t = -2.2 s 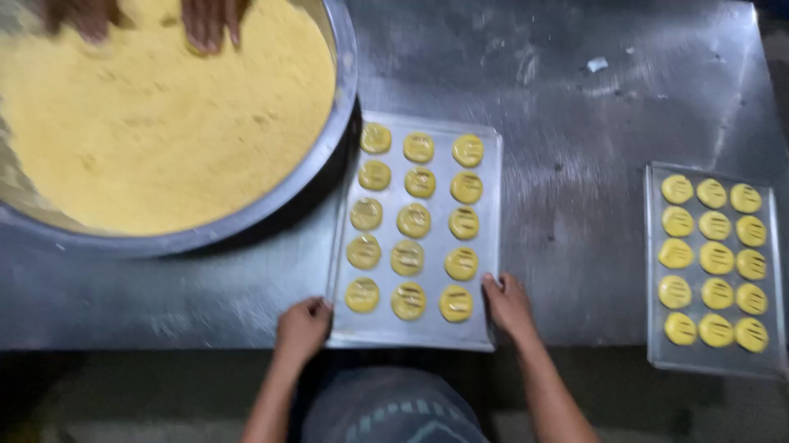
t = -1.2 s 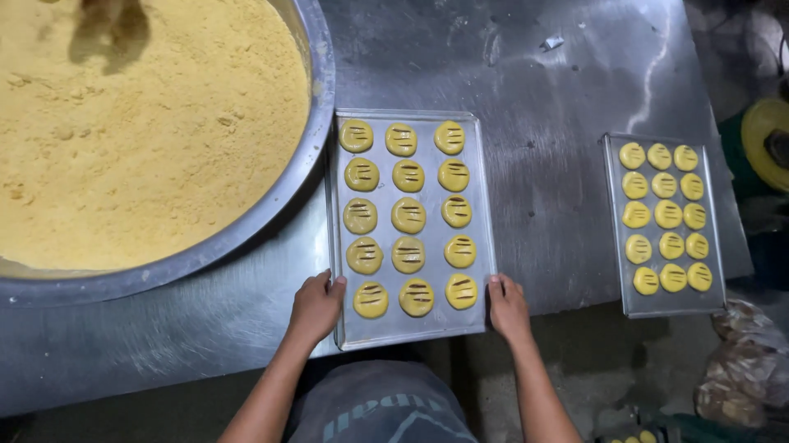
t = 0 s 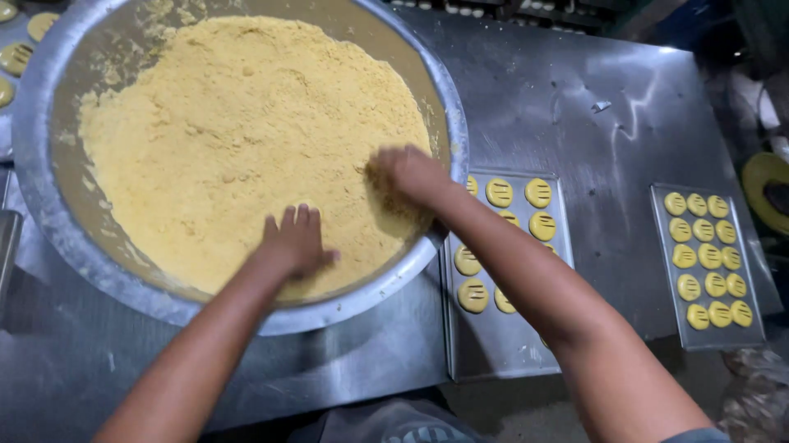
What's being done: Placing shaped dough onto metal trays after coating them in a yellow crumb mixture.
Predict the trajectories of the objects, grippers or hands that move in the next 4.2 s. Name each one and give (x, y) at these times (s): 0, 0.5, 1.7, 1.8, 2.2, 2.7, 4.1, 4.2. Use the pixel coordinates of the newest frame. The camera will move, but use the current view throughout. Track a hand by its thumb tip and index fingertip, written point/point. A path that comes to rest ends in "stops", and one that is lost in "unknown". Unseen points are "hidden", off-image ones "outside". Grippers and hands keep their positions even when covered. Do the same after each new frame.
scored yellow dough round: (431, 253) (324, 186) (490, 350) (488, 350) (480, 340) stops
scored yellow dough round: (380, 170) (368, 180) (526, 349) (518, 350) (513, 335) stops
scored yellow dough round: (568, 331) (568, 331) (568, 331) (568, 331) (568, 331) (588, 329) (365, 170) (408, 166)
scored yellow dough round: (473, 295) (473, 295) (473, 295) (473, 295) (473, 295) (519, 302) (354, 166) (337, 151)
left hand: (337, 255)/(314, 207) (256, 156)/(328, 177) (499, 356)/(489, 335) (498, 355)/(480, 332) (497, 307)/(473, 298) (524, 308)/(521, 280) (314, 148)/(344, 155) (339, 161)/(321, 145)
right hand: (385, 174)/(373, 161) (384, 202)/(374, 171) (533, 349)/(530, 327) (527, 354)/(525, 331) (579, 336)/(588, 320) (595, 333)/(578, 316) (383, 176)/(376, 159) (415, 179)/(401, 159)

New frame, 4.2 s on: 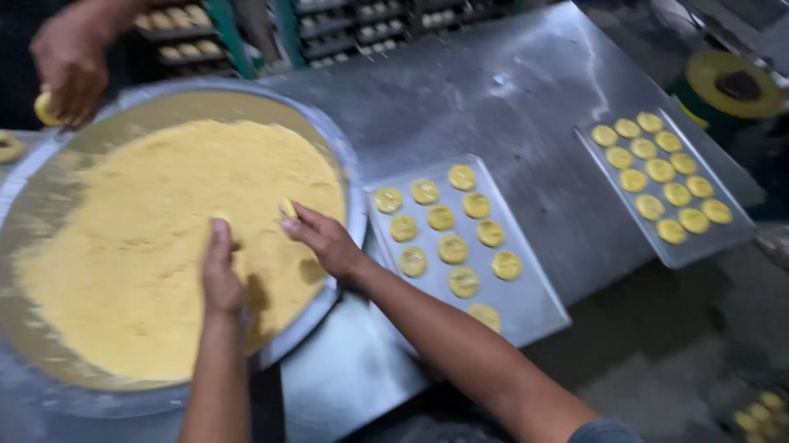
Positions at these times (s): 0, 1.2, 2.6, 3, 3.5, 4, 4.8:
scored yellow dough round: (288, 209) (535, 302) hidden (516, 298) stops
scored yellow dough round: (222, 221) hidden hidden hidden (422, 293) stops
scored yellow dough round: (464, 282) (464, 282) (231, 236) (217, 245) (362, 255) (476, 277) (455, 277)
scored yellow dough round: (507, 265) (507, 265) (292, 224) (223, 242) (444, 205) (512, 265) (497, 261)
scored yellow dough round: (452, 249) (452, 249) (452, 249) (452, 249) (452, 249) (452, 249) (467, 235)
left hand: (224, 230)/(220, 219) (469, 282)/(455, 277) (152, 228)/(226, 225) (154, 248)/(214, 241) (373, 258)/(355, 243) (484, 276)/(462, 267) (474, 234)/(448, 206)
right hand: (303, 218)/(297, 203) (534, 291)/(537, 270) (273, 252)/(288, 221) (233, 238)/(240, 219) (435, 214)/(432, 199) (507, 272)/(506, 255) (495, 232)/(497, 209)

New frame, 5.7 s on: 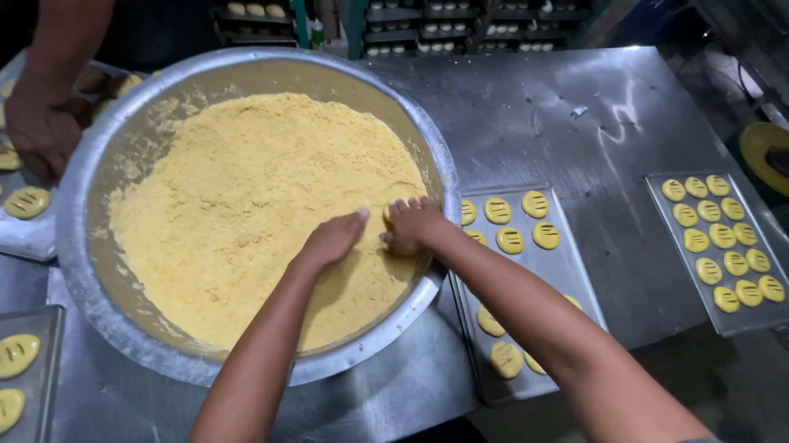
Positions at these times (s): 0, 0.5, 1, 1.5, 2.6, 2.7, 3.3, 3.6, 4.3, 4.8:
scored yellow dough round: (482, 272) (482, 272) (482, 272) (482, 272) (291, 268) (295, 262) (236, 282) (278, 258) (503, 272) (502, 267)
scored yellow dough round: (421, 242) (339, 224) (492, 250) (521, 261) (518, 268) stops
scored yellow dough round: (393, 215) (362, 218) (573, 244) (544, 255) (551, 266) stops
scored yellow dough round: (545, 235) (545, 235) (545, 235) (545, 235) (537, 291) (496, 266) (294, 242) (298, 254) (589, 228) (547, 217)
left hand: (368, 218)/(353, 219) (285, 208)/(335, 216) (502, 250)/(490, 240) (525, 260)/(506, 243) (330, 297)/(302, 256) (335, 288)/(304, 254) (169, 290)/(248, 258) (239, 261)/(275, 236) (488, 278)/(471, 263) (454, 252)/(429, 245)
right hand: (383, 242)/(394, 203) (367, 241)/(374, 202) (567, 244)/(565, 231) (539, 258)/(544, 241) (554, 294)/(539, 278) (512, 276)/(497, 257) (294, 247)/(295, 234) (310, 259)/(304, 231) (578, 232)/(575, 221) (528, 226)/(530, 206)

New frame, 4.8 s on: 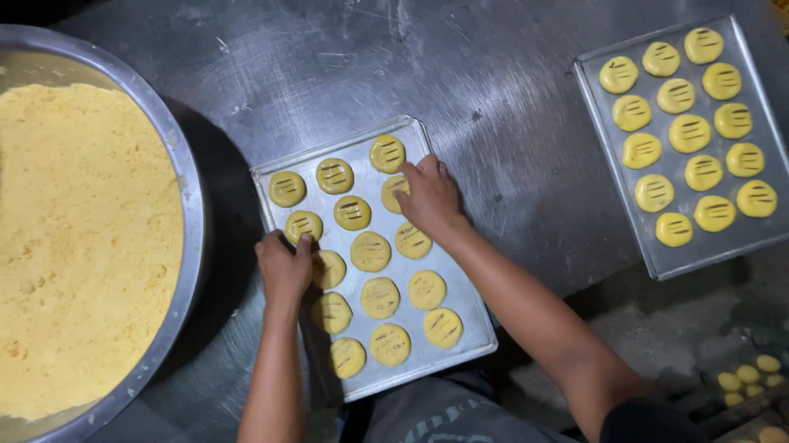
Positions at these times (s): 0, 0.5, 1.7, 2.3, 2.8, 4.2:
scored yellow dough round: (303, 228) (247, 271) (51, 280) (314, 213) (323, 222) (323, 222)
scored yellow dough round: (353, 213) (348, 213) (66, 277) (360, 196) (365, 211) (365, 211)
scored yellow dough round: (396, 193) (420, 193) stops
scored yellow dough round: (287, 188) (287, 188) (287, 188) (287, 188) (287, 188) (98, 273)
scored yellow dough round: (334, 175) (334, 175) (334, 175) (334, 175) (334, 175) (120, 267)
left hand: (310, 239)/(282, 234) (241, 282)/(235, 251) outside/(44, 283) (318, 214)/(309, 204) (314, 208)/(280, 188) (62, 268)/(112, 248)
right hand: (394, 199)/(397, 174) (340, 225)/(347, 196) (80, 286)/(103, 240) (355, 199)/(361, 176) (354, 181)/(366, 166) (111, 283)/(153, 253)

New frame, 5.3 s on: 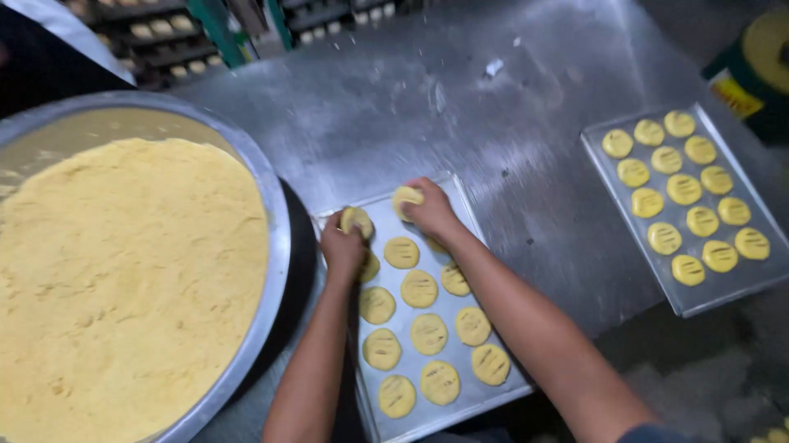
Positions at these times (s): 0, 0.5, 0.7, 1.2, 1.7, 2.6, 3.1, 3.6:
metal baking tray: (422, 308) (422, 308) (422, 308) (422, 308) (422, 308) (422, 308) (441, 298) (463, 285)
scored yellow dough round: (355, 223) (374, 224) stops
scored yellow dough round: (447, 204) (447, 204) (443, 200) (207, 266) (215, 303) (462, 189) (502, 205) (502, 205)
left hand: (356, 224)/(344, 210) (361, 230)/(343, 223) (369, 302)/(355, 294) (306, 430)/(298, 413) outside/(260, 430) unknown
right hand: (401, 206)/(405, 189) (440, 198)/(448, 176) (444, 209)/(452, 191) (235, 276)/(221, 252) (249, 291)/(246, 284) (454, 192)/(457, 181) (549, 343)/(548, 334) (571, 335)/(575, 333)

